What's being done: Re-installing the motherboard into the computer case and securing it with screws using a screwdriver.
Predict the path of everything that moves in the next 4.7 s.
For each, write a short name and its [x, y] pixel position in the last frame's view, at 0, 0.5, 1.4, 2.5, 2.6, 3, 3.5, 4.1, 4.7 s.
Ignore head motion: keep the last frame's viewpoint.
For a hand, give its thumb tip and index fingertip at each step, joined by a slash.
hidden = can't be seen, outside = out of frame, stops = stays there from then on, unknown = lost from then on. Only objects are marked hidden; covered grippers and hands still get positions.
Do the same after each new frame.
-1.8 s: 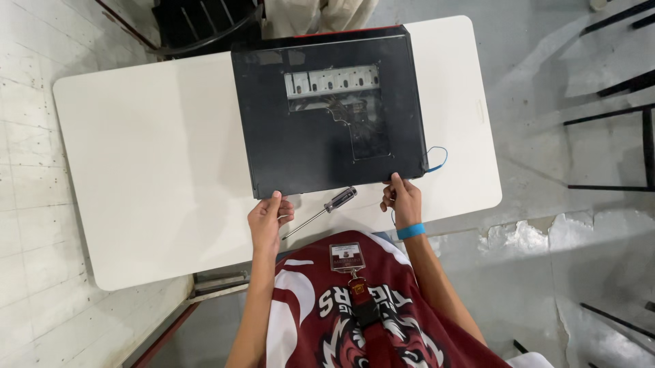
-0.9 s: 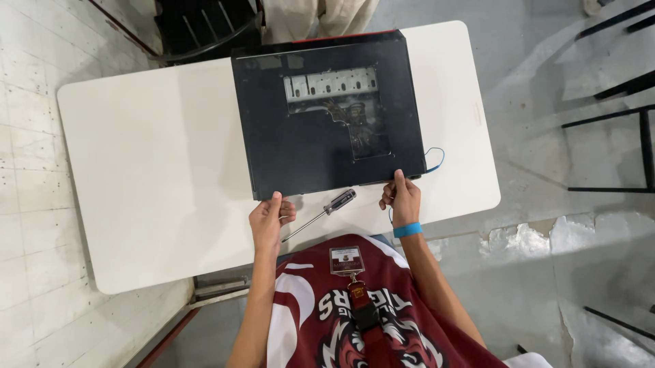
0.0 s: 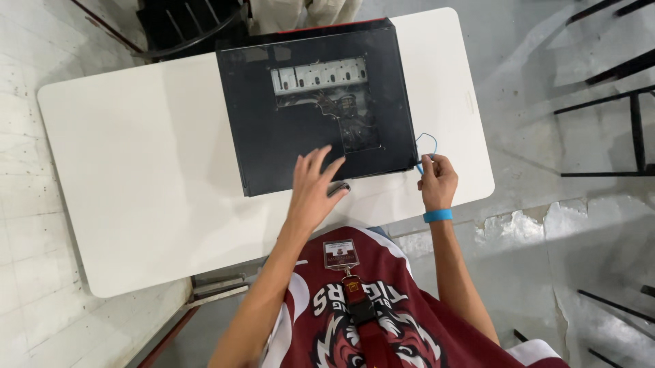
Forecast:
left hand: [347, 195]/[344, 165] [345, 185]/[346, 166] [268, 199]/[241, 177] [235, 46]/[220, 55] [237, 54]/[220, 61] [227, 43]/[218, 30] [225, 42]/[220, 27] [275, 192]/[286, 200] [275, 193]/[286, 203]
right hand: [428, 159]/[425, 159] [424, 168]/[422, 167] [327, 188]/[337, 168] [292, 201]/[294, 160] [294, 197]/[296, 159] [293, 198]/[296, 157] [300, 197]/[300, 169] [355, 178]/[348, 190] [355, 179]/[350, 193]

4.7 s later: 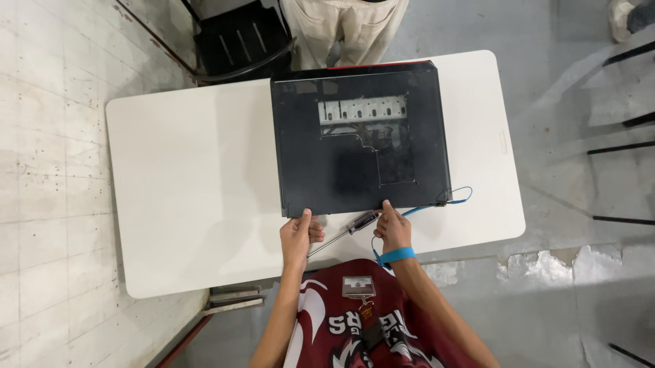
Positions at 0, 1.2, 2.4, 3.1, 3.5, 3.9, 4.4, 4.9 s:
left hand: [310, 215]/[318, 225] [321, 226]/[287, 168] [304, 224]/[278, 176] [303, 212]/[283, 188] [271, 150]/[277, 135] [272, 152]/[279, 135] [268, 149]/[278, 138] [273, 156]/[280, 142]
right hand: [387, 208]/[381, 221] [383, 205]/[365, 217] [303, 227]/[299, 187] [301, 221]/[297, 186] [304, 221]/[298, 186] [304, 223]/[298, 183] [292, 222]/[295, 183] [295, 220]/[291, 192]

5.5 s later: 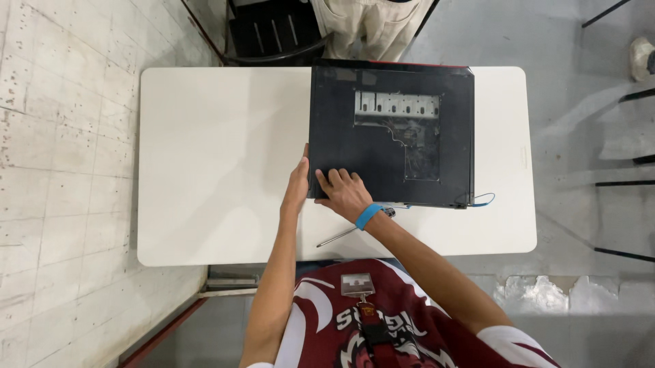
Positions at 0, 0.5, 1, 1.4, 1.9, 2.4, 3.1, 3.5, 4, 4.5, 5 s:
left hand: [310, 154]/[312, 152] [320, 166]/[312, 158] [314, 167]/[315, 163] [326, 169]/[312, 158] [404, 247]/[405, 236] [343, 224]/[343, 222] [301, 200]/[301, 193] [296, 181]/[301, 179] [291, 176]/[298, 171] [294, 182]/[300, 176] [298, 194]/[304, 189]
right hand: [315, 205]/[314, 174] [312, 201]/[317, 173] [318, 201]/[320, 171] [341, 216]/[334, 210] [400, 234]/[392, 228] [398, 224]/[393, 219] [348, 204]/[351, 165] [443, 174]/[471, 167] [451, 163]/[481, 159] [451, 166]/[482, 159] [440, 171]/[475, 167]

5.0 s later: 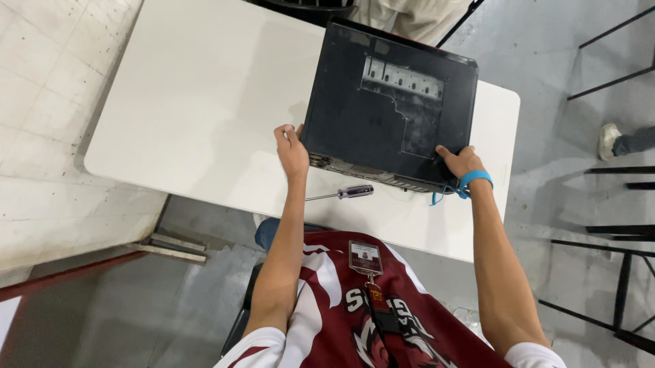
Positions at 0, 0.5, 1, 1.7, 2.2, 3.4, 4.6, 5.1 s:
left hand: [288, 127]/[294, 128] [317, 169]/[317, 168] [327, 161]/[327, 161] [324, 162]/[326, 162] [323, 161]/[324, 162] [323, 159]/[325, 161] [326, 153]/[328, 144] [324, 156]/[328, 145]
right hand: [431, 150]/[463, 159] [336, 168]/[340, 136] [336, 162]/[336, 135] [334, 163]/[334, 136] [334, 162]/[334, 135] [333, 162]/[333, 135] [322, 155]/[323, 129] [323, 153]/[324, 129]

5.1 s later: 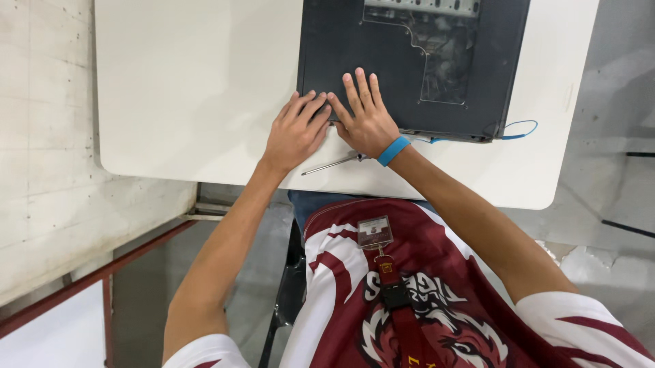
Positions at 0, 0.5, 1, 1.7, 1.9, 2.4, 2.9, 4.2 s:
screwdriver with dark handle: [355, 157] [355, 157] [355, 157] [368, 195] [368, 180] [361, 158] stops
left hand: [329, 126]/[331, 113] [332, 122]/[336, 92] [333, 121]/[339, 93] stops
right hand: [328, 121]/[323, 94] [328, 122]/[326, 93] [378, 169]/[383, 173] [370, 214]/[380, 213] [370, 194]/[381, 191] [357, 158]/[356, 153] [331, 123]/[334, 114] [332, 121]/[337, 120]

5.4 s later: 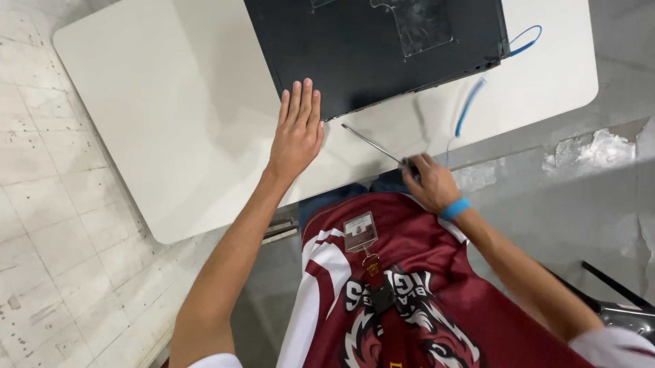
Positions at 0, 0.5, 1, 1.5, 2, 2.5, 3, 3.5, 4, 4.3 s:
screwdriver with dark handle: [395, 159] [379, 172] [377, 172] [368, 182] [359, 184] [357, 182] [358, 183] [355, 183] [352, 187] [348, 185]
left hand: [322, 126]/[321, 96] [321, 125]/[320, 96] [321, 125]/[320, 95] [320, 124]/[319, 94] [306, 119]/[308, 116] [358, 155]/[353, 167] [316, 73]/[316, 45] stops
right hand: [401, 176]/[408, 170] [386, 187]/[388, 188] [382, 186]/[386, 190] [368, 197]/[372, 193] [361, 197]/[361, 196] [357, 208]/[361, 205] [358, 207]/[365, 197] [362, 206]/[351, 198] [362, 198]/[353, 191] [345, 199]/[347, 206]

